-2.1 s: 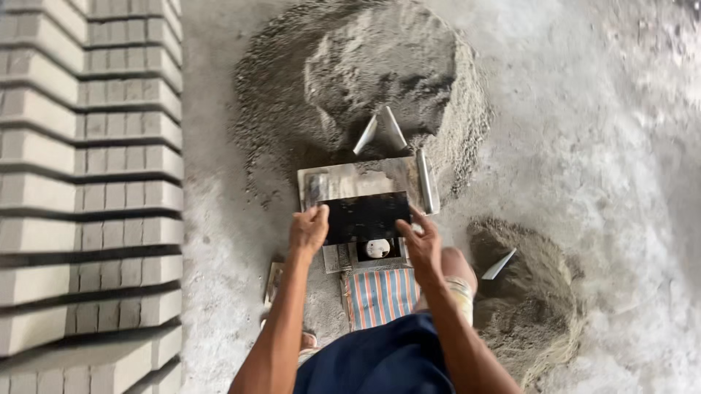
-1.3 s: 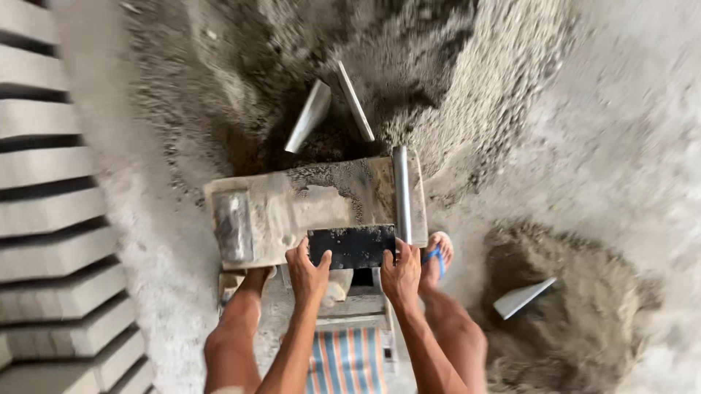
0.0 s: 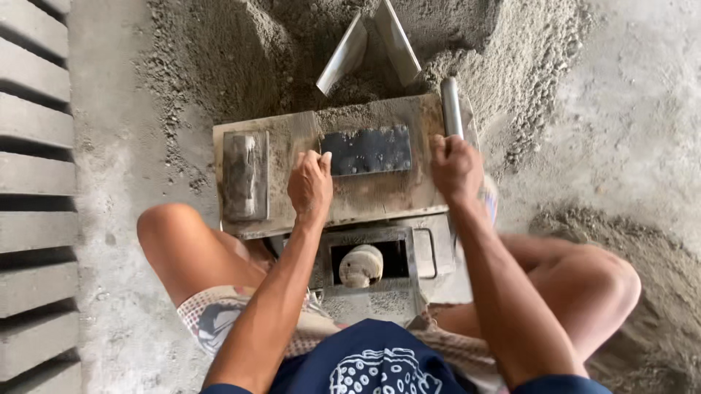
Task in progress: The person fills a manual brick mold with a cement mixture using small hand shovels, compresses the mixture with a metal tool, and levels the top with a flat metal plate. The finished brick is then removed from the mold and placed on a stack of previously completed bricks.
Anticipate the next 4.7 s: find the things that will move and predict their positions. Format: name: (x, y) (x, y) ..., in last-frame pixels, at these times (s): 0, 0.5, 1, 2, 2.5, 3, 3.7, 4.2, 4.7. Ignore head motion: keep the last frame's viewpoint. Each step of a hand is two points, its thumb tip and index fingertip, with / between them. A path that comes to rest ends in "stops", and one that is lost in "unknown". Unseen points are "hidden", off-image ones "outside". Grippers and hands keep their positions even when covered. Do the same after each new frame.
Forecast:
metal brick mold with handles: (370, 260) (367, 255) (370, 249) (367, 133) stops
cement-stained metal hand scoop: (343, 55) (343, 55) (343, 55) (343, 55) outside outside (296, 46) (311, 40) (301, 7)
cement-stained metal hand scoop: (396, 42) (396, 42) (396, 42) (396, 42) outside outside (394, 27) (402, 42) (430, 6)
left hand: (330, 159)/(319, 166) (300, 261)/(301, 248) (307, 246)/(307, 260) (307, 70)/(295, 70) outside outside (290, 50)/(289, 60) (310, 47)/(311, 53) (299, 34)/(302, 35)
right hand: (433, 146)/(438, 160) (431, 240)/(427, 234) (431, 237)/(440, 248) (436, 64)/(440, 61) outside outside (403, 22)/(413, 36) (399, 50)/(395, 61) (425, 39)/(414, 51)

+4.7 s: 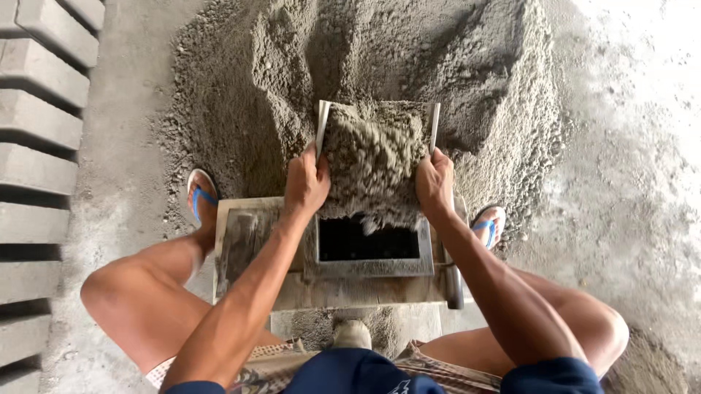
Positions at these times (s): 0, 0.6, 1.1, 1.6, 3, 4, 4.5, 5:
cement-stained metal hand scoop: (322, 131) (354, 164) (362, 167) (294, 142) (347, 194) (316, 138) (348, 148) (348, 148)
cement-stained metal hand scoop: (433, 131) (385, 194) (384, 236) (365, 175) (396, 270) (434, 154) (388, 145) (408, 151)
left hand: (319, 161)/(321, 159) (341, 179)/(345, 167) (341, 188)/(356, 186) (289, 148)/(284, 141) (331, 229)/(336, 206) (307, 148)/(306, 139) (313, 149)/(302, 149) (153, 304)/(166, 305)
right hand: (427, 165)/(417, 172) (426, 220)/(403, 212) (412, 231)/(407, 236) (379, 166)/(376, 165) (441, 274)/(416, 263) (437, 157)/(443, 163) (384, 140)/(395, 149) (125, 246)/(127, 248)

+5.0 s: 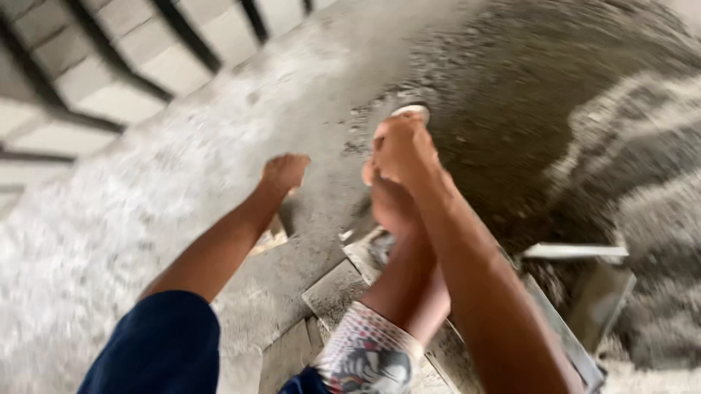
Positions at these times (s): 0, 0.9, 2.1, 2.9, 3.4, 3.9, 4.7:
wooden tamper block with handle: (272, 228) (576, 195) (568, 377) (548, 366) (540, 368) (549, 362) (547, 367)
left hand: (300, 172)/(304, 181) (610, 210)/(595, 160) outside (482, 356)/(540, 319) (485, 360)/(537, 318) (496, 366)/(541, 320) (491, 370)/(535, 319)
right hand: (381, 146)/(378, 148) (656, 316)/(644, 304) outside outside outside outside outside

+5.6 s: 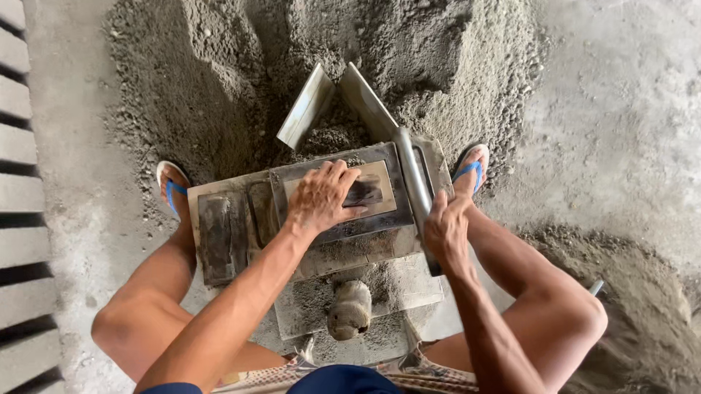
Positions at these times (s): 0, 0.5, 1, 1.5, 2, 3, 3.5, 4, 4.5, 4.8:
wooden tamper block with handle: (345, 194) (344, 184) (89, 289) (183, 366) hidden hidden hidden hidden hidden hidden
steel pipe: (418, 200) (413, 187) stops
flat shiny metal leveling plate: (596, 288) hidden hidden hidden hidden (598, 319) (552, 311) (524, 281) (637, 305) (623, 239)
left hand: (371, 217)/(353, 181) (355, 214)/(345, 182) (111, 306)/(64, 295) (166, 343)/(139, 341) (314, 192)/(307, 164) (677, 302)/(654, 283) (638, 274)/(619, 264) (618, 261)/(600, 253) (618, 234)/(610, 219) (456, 179)/(455, 160)
right hand: (441, 193)/(440, 204) (379, 193)/(370, 175) (72, 302)/(68, 290) (70, 373)/(56, 371) (362, 195)/(368, 171) (617, 296)/(627, 308) (541, 308)/(545, 320) (531, 275)/(522, 281) (618, 301)/(626, 309) (587, 250)/(604, 252)

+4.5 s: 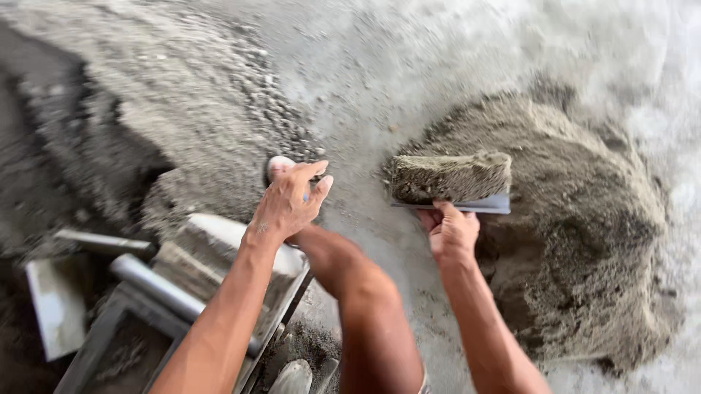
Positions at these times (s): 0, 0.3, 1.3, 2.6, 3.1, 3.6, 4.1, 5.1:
flat shiny metal leveling plate: (450, 192) (272, 220) outside (67, 342) outside (96, 379) (127, 285) outside
left hand: (329, 183)/(328, 168) (115, 299)/(116, 274) outside outside outside outside outside outside
right hand: (435, 201)/(450, 200) (274, 249)/(286, 238) outside/(40, 375) (73, 334)/(74, 315) outside/(90, 373) (102, 389)/(101, 332) (134, 286)/(140, 260) outside/(132, 390)

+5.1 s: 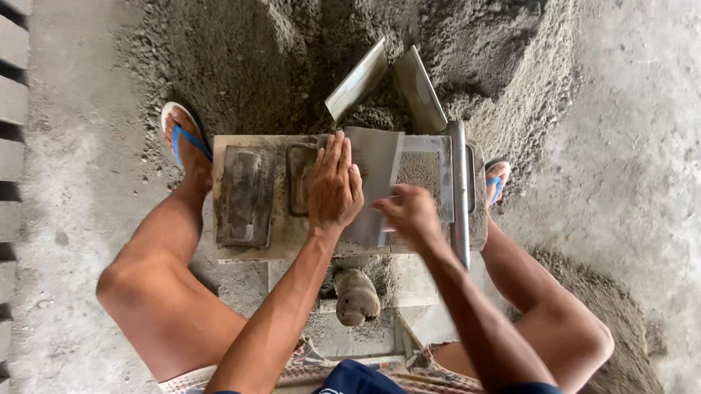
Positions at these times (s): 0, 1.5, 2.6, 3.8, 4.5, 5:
steel pipe: (460, 195) (460, 195) (460, 195) (481, 230) (424, 229) (440, 215)
flat shiny metal leveling plate: (370, 186) outside hidden hidden outside hidden
dark metal press lid with handle: (245, 196) hidden (244, 196) (392, 184) (390, 178) (385, 190)
left hand: (353, 171)/(348, 142) (699, 373)/(690, 352) (266, 192)/(236, 188) (429, 209)/(423, 167) (384, 232)/(370, 166) (382, 230)/(369, 165)
right hand: (378, 206)/(388, 208) outside (504, 213)/(505, 200) (504, 229)/(501, 218) (415, 200)/(412, 224) (428, 175)/(421, 209)

